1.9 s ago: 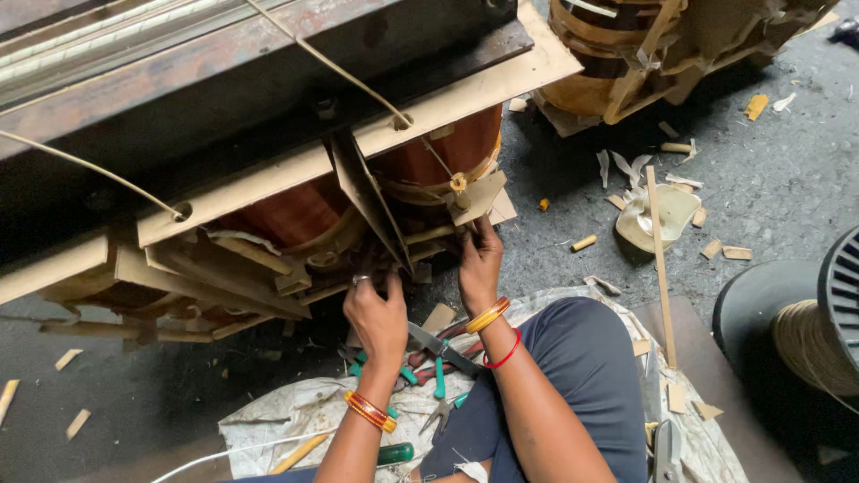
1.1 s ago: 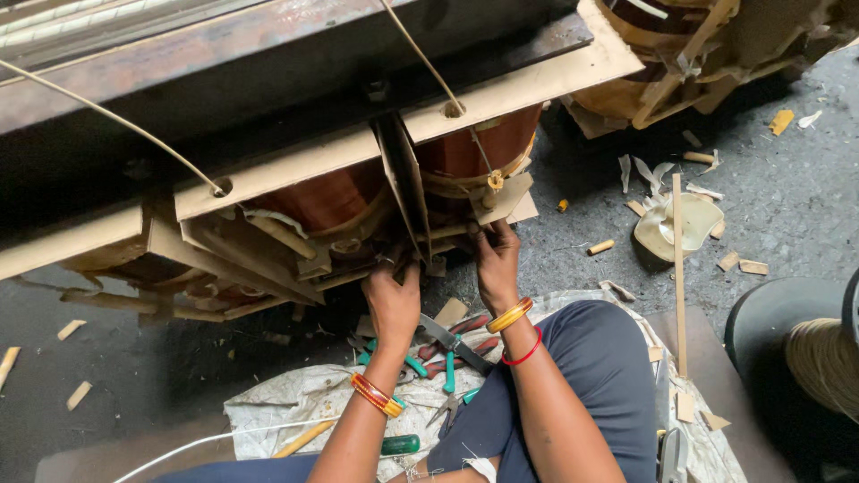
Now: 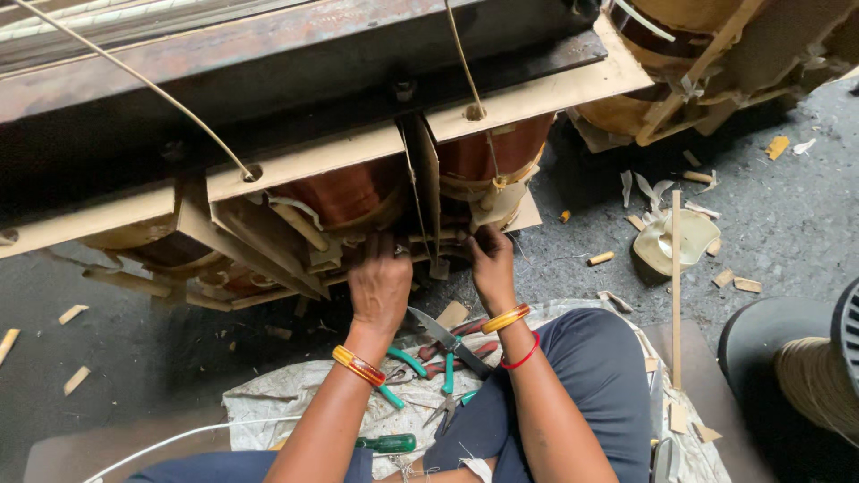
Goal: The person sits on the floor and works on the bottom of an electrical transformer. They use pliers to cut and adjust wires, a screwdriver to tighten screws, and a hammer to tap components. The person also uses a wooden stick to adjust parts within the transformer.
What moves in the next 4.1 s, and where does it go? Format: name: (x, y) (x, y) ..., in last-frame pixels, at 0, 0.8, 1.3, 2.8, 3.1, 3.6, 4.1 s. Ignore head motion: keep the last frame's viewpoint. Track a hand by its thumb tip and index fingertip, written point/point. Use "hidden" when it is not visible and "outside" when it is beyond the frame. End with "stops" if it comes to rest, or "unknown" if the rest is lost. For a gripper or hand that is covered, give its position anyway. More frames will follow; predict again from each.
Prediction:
left hand: (398, 267)/(398, 272) (410, 263)/(410, 273) (404, 268)/(404, 274) (494, 220)/(484, 206) (504, 223)/(481, 218) (500, 222)/(472, 217) (503, 237)/(469, 216)
right hand: (467, 239)/(468, 233) (467, 236)/(463, 225) (467, 232)/(471, 216) (527, 218)/(512, 218) (517, 208)/(526, 185) (509, 201)/(504, 179) (500, 205)/(489, 198)

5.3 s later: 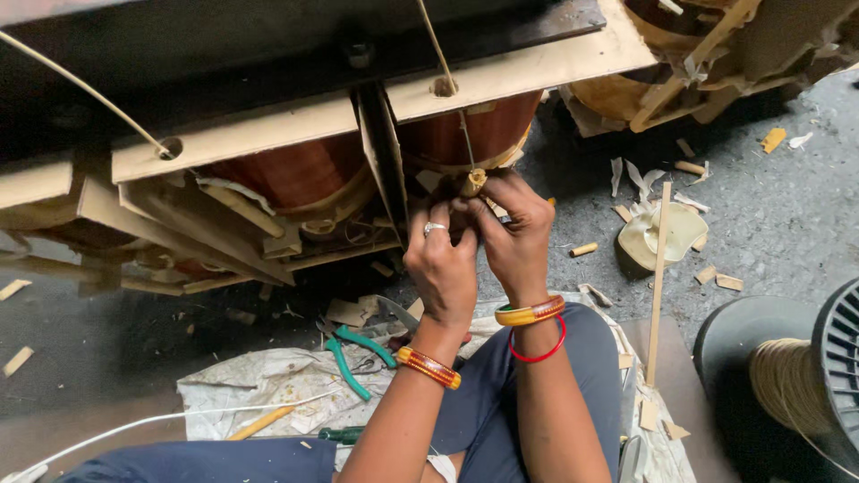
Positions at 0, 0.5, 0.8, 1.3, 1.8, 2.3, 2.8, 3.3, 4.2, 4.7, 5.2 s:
small cardboard insulation piece: (466, 200) (460, 205) hidden hidden hidden (455, 200) (449, 209) (451, 212) (444, 206) (442, 200) (442, 198)
left hand: (470, 221)/(452, 200) (462, 220)/(447, 199) (462, 223)/(448, 198) (467, 214)/(449, 194) (469, 234)/(450, 199) (461, 231)/(448, 214) (459, 226)/(447, 207) (454, 235)/(438, 214) (451, 232)/(449, 209) (458, 234)/(447, 215) (444, 219)/(451, 221)

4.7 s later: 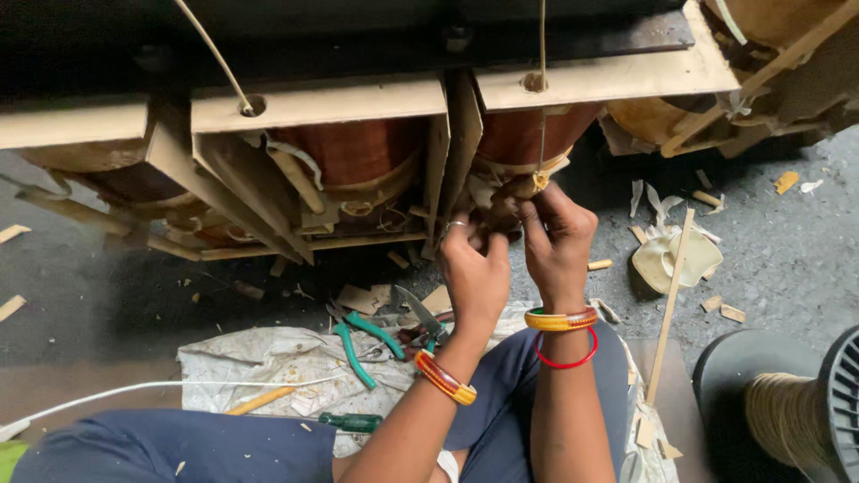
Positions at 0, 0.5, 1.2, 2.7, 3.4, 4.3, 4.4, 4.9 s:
green-handled screwdriver: (330, 420) (330, 420) (330, 420) (557, 261) (562, 246) (559, 246) (566, 238) (589, 233)
left hand: (499, 234)/(488, 214) (487, 217)/(491, 220) (508, 219)/(490, 207) stops
right hand: (522, 195)/(523, 193) (522, 208)/(521, 202) (407, 373)/(412, 364) (586, 286)/(574, 258) (585, 278)/(578, 241) (584, 267)/(576, 243) (592, 268)/(587, 237) (621, 262)/(607, 228)

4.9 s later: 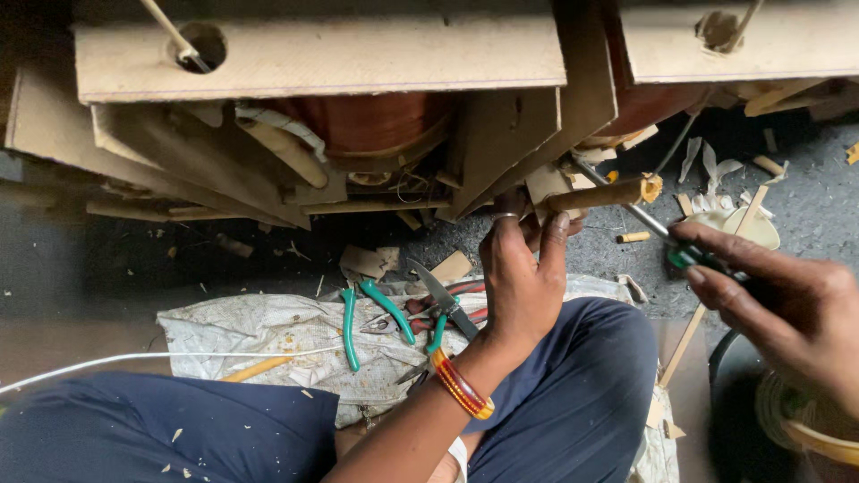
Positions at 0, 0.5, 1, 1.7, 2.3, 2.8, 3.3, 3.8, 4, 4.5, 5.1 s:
green-handled screwdriver: (679, 252) (666, 266) (643, 272) (598, 340) (555, 291) (559, 285) (546, 282) (551, 287) (550, 278) stops
left hand: (564, 215)/(550, 198) (565, 210)/(560, 202) (557, 212)/(547, 195) (582, 206)/(534, 219) (543, 224)/(576, 220) (557, 220)/(585, 229) (554, 220)/(568, 234) (549, 221)/(566, 238) (551, 215)/(570, 231) (331, 333)/(350, 325) (177, 361)/(193, 343)
right hand: (701, 285)/(687, 236) (682, 292)/(678, 247) (653, 300)/(659, 249) (593, 372)/(604, 332) (556, 319)/(582, 277) (559, 316)/(580, 278) (545, 309)/(562, 276) (548, 305)/(566, 270) (560, 306)/(581, 271) (638, 318)/(599, 289) (410, 352)/(385, 315)

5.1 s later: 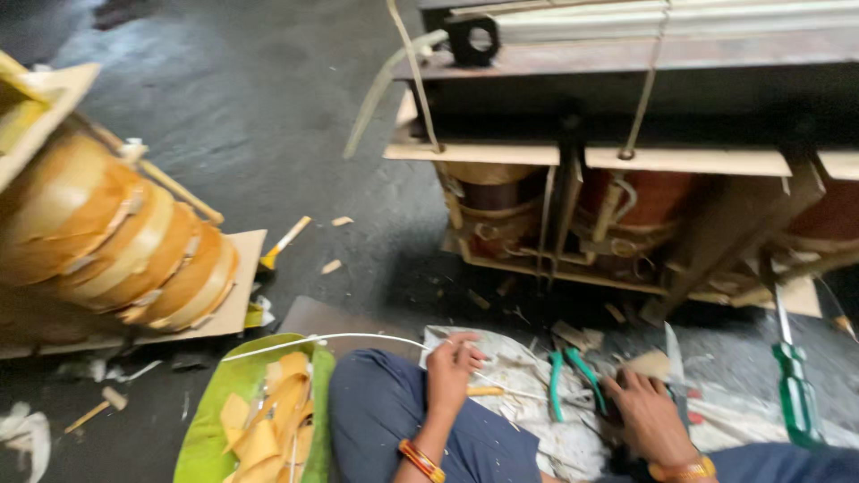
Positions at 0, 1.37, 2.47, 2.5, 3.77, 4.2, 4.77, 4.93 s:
green-handled screwdriver: (788, 352) (747, 367) (753, 366) (753, 364) (745, 345) (737, 347) (738, 338) (740, 336)
red-handled pliers: hidden hidden hidden hidden outside outside (844, 446) (844, 430)
left hand: (468, 345)/(479, 337) (826, 390)/(795, 375) (801, 385)/(785, 364) (801, 384)/(784, 364) (803, 371)/(785, 357) (795, 366)/(775, 353) (793, 370)/(784, 351) (788, 375)/(785, 357)
right hand: (619, 417)/(600, 376) outside outside outside outside outside outside outside

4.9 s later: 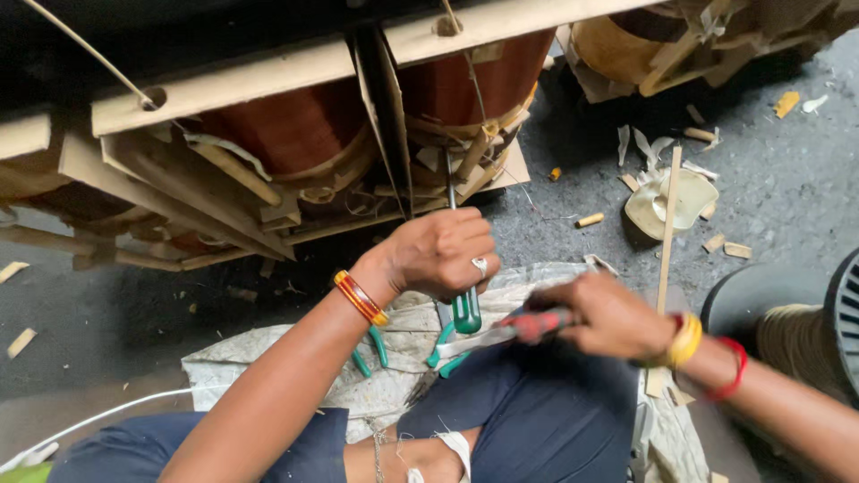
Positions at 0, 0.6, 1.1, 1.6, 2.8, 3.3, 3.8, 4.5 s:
red-handled pliers: (521, 329) hidden hidden hidden hidden (525, 330) (537, 277) (537, 277)
left hand: (482, 285)/(471, 272) (480, 279)/(462, 272) (481, 294)/(466, 285) (480, 284)/(463, 278) (475, 286)/(459, 275) (473, 283)/(465, 279) (479, 251)/(479, 266) (462, 222)/(467, 265)
right hand: (554, 389)/(541, 374) (571, 441)/(560, 436) (548, 466)/(557, 451) outside/(538, 482) (558, 474)/(521, 452) (576, 330)/(570, 314) (469, 299)/(445, 285) (468, 304)/(464, 281)

